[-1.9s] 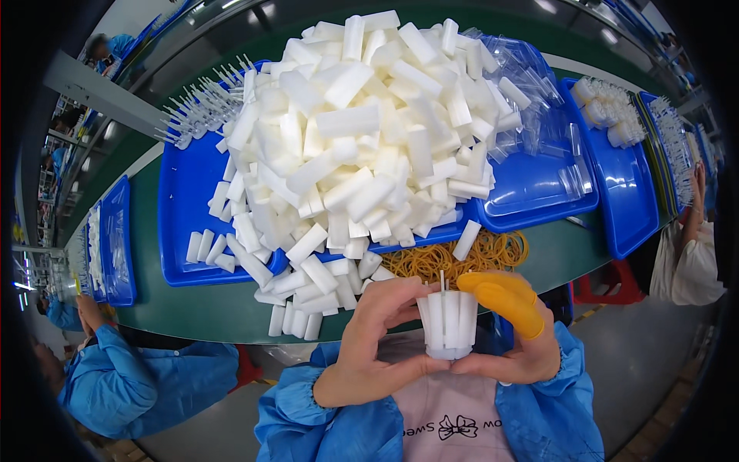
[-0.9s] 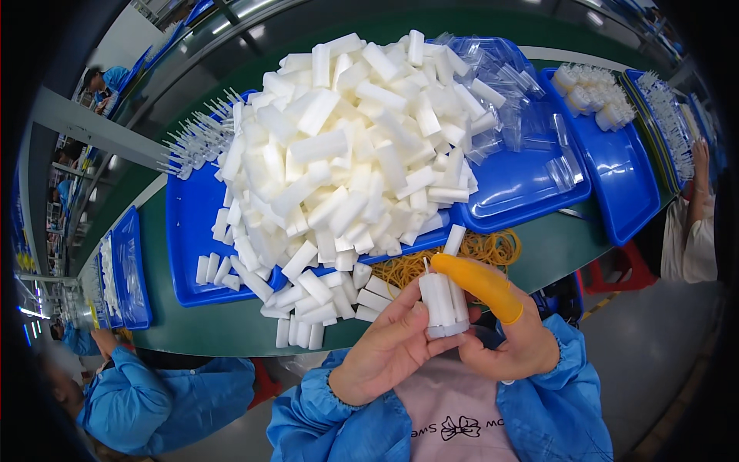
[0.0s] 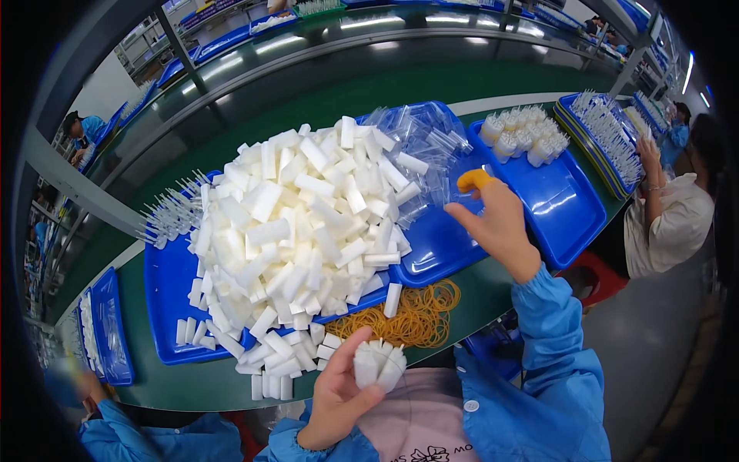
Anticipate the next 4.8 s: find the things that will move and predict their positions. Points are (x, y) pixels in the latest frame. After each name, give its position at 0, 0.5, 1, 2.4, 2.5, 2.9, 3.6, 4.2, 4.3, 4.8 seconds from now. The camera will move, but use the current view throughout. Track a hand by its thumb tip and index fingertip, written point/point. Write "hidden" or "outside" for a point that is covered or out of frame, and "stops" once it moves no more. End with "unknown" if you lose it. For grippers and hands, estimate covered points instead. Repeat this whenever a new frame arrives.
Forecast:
white pronged holder with foam pads: (379, 365) (347, 370) (357, 362) (364, 371) (364, 371) (367, 377) (352, 365) stops
clear plastic sleeve: hidden hidden (457, 316) (406, 356) (405, 357) (405, 361) (387, 355) (382, 349) stops
left hand: (376, 381)/(367, 334) (337, 385)/(333, 341) (361, 382)/(343, 343) (382, 388)/(358, 368) (383, 388)/(359, 368) (384, 393)/(364, 375) (365, 380)/(351, 361) (359, 372)/(346, 350) (360, 373)/(350, 351) (356, 371)/(343, 350)
right hand: (454, 209)/(464, 186) (469, 226)/(461, 200) (459, 327)/(466, 298) (421, 352)/(440, 323) (420, 354)/(439, 323) (413, 368)/(436, 334) (396, 365)/(402, 326) (392, 354)/(396, 323) stops

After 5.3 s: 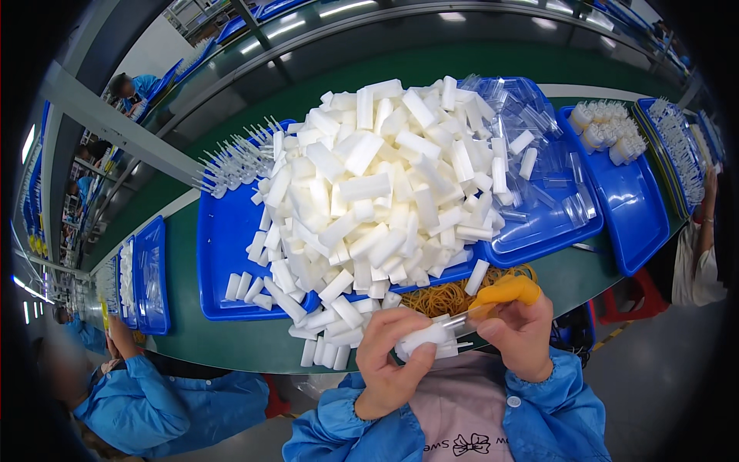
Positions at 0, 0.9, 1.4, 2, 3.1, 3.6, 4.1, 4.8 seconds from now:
white pronged holder with foam pads: (427, 341) (429, 335) (436, 333) (454, 348) (454, 334) (451, 330) (466, 337) (474, 342)
clear plastic sleeve: (460, 322) (460, 317) (480, 318) (498, 350) (462, 348) (460, 344) hidden hidden
clear plastic sleeve: hidden hidden hidden hidden hidden (550, 237) (518, 319) (511, 340)
left hand: (430, 345)/(423, 321) (435, 338)/(427, 318) (426, 364)/(406, 319) (439, 381)/(423, 344) (442, 368)/(428, 324) (438, 362)/(420, 312) (457, 373)/(443, 326) (462, 379)/(463, 343)
right hand: (474, 331)/(483, 299) (472, 319)/(480, 286) (495, 321)/(497, 287) (506, 362)/(520, 335) (554, 230)/(559, 206) (565, 254)/(562, 233) (531, 327)/(535, 275) (529, 345)/(529, 318)

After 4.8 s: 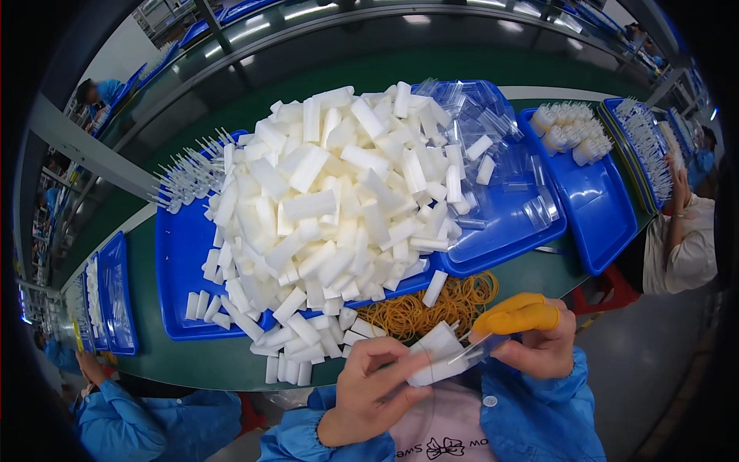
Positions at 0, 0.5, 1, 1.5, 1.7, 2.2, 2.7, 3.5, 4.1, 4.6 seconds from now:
white pronged holder with foam pads: (435, 355) (429, 338) (430, 336) (429, 339) (420, 336) (410, 332) (429, 341) (434, 338) (435, 340) (433, 346)
clear plastic sleeve: (473, 353) (475, 337) (469, 339) (440, 353) (430, 351) (420, 346) hidden hidden hidden hidden
clear plastic sleeve: hidden hidden hidden hidden hidden (524, 251) (485, 308) (471, 320) (472, 332) (465, 344)
left hand: (427, 392)/(424, 357) (419, 374)/(398, 335) (413, 367)/(401, 327) (413, 369)/(399, 329) (402, 367)/(390, 326) (393, 362)/(378, 323) (416, 377)/(395, 344) (420, 373)/(424, 345) (424, 368)/(422, 338) (427, 376)/(432, 359)
right hand: (492, 357)/(490, 332) (490, 343)/(494, 304) (488, 346)/(492, 314) (462, 354)/(467, 319) (497, 232)/(507, 202) (548, 245)/(541, 235) (512, 282)/(497, 279) (490, 302)/(485, 294) (483, 319)/(482, 307) (490, 317)/(481, 311)

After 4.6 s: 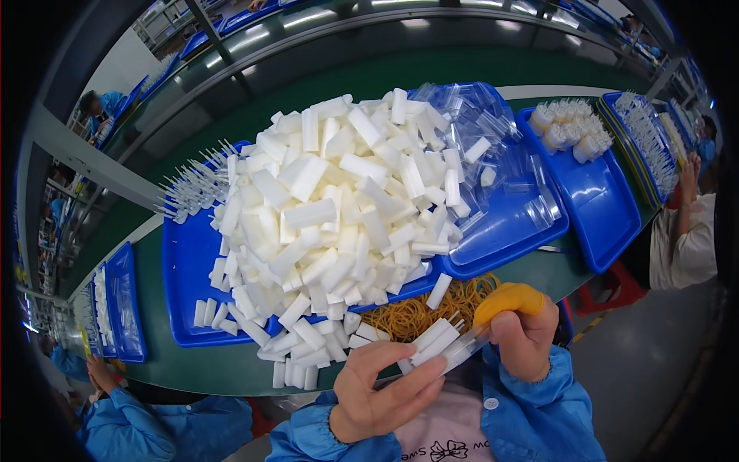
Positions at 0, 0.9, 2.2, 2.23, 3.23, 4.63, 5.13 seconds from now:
white pronged holder with foam pads: (434, 348) (419, 345) (392, 342) (392, 339) (417, 353) (429, 330) (434, 332)
clear plastic sleeve: (465, 345) (459, 333) (446, 329) (445, 328) (451, 361) (436, 340) (437, 341)
left hand: (429, 378)/(433, 361) (419, 371)/(409, 348) (381, 358)/(368, 314) (383, 359)/(367, 316) (398, 382)/(388, 338) (409, 353)/(415, 324) (406, 342)/(417, 329)
right hand: (490, 318)/(480, 312) (476, 316)/(475, 307) (463, 318)/(467, 297) (464, 318)/(468, 297) (469, 371)/(485, 347) (418, 361)/(441, 308) (423, 356)/(441, 309)

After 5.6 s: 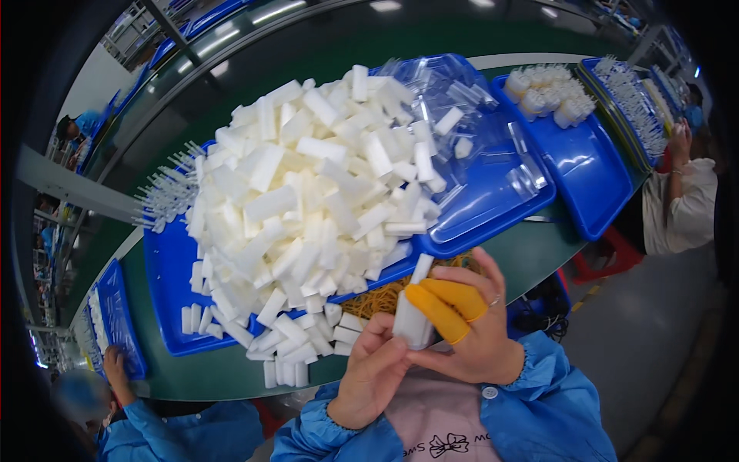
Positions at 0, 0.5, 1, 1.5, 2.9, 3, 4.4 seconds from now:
white pronged holder with foam pads: (415, 318) (416, 335) (426, 329) (427, 336) (436, 342) (436, 342) (428, 327)
clear plastic sleeve: hidden (528, 179) (485, 292) (473, 316) (468, 345) (468, 344) (461, 337)
left hand: (400, 338)/(406, 321) (391, 349)/(401, 303) (418, 358)/(397, 306) (432, 372)/(400, 328) (432, 378)/(436, 356) (431, 378)/(436, 356) (416, 366)/(395, 323)
right hand: (408, 351)/(416, 296) (527, 186)/(535, 174) (502, 277)/(493, 259) (476, 312)/(475, 291) (474, 347)/(480, 313) (474, 346)/(479, 312) (470, 351)/(488, 324)

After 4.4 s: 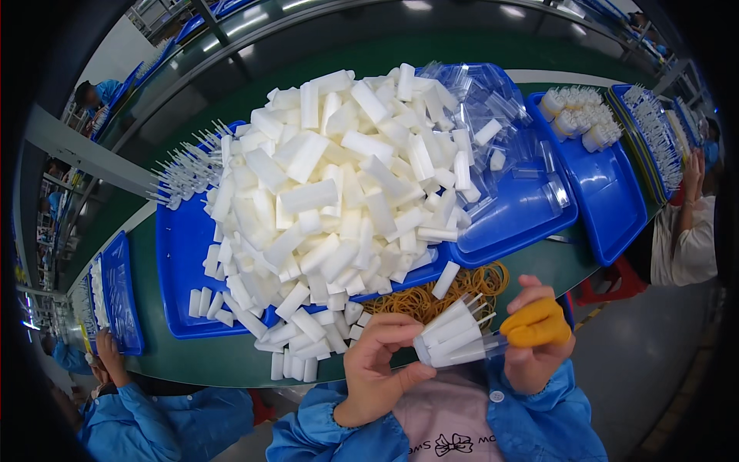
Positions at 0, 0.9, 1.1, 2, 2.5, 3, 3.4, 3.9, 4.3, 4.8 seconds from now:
white pronged holder with foam pads: (449, 335) (450, 334) (447, 337) (449, 333) (452, 334) (459, 339) (469, 368) (456, 381) (442, 393) (436, 387)
clear plastic sleeve: (483, 348) (459, 350) (456, 352) hidden hidden hidden hidden hidden hidden hidden
clear plastic sleeve: hidden hidden hidden (508, 297) (504, 314) (503, 321) (488, 359) hidden hidden hidden
left hand: (432, 372)/(417, 328) (424, 364)/(414, 323) (421, 367)/(413, 325) (432, 367)/(412, 331) (438, 369)/(416, 334) (445, 373)/(454, 344) (466, 403)/(450, 310) (456, 391)/(475, 353) (418, 387)/(459, 355) (414, 368)/(459, 354)
right hand: (489, 362)/(508, 337) (493, 228)/(489, 211) (488, 235)/(480, 211) (532, 296)/(524, 263) (524, 312)/(519, 279) (517, 324)/(513, 289) (503, 350)/(496, 321) (454, 421)/(455, 347) (442, 420)/(427, 373) (428, 413)/(415, 368)

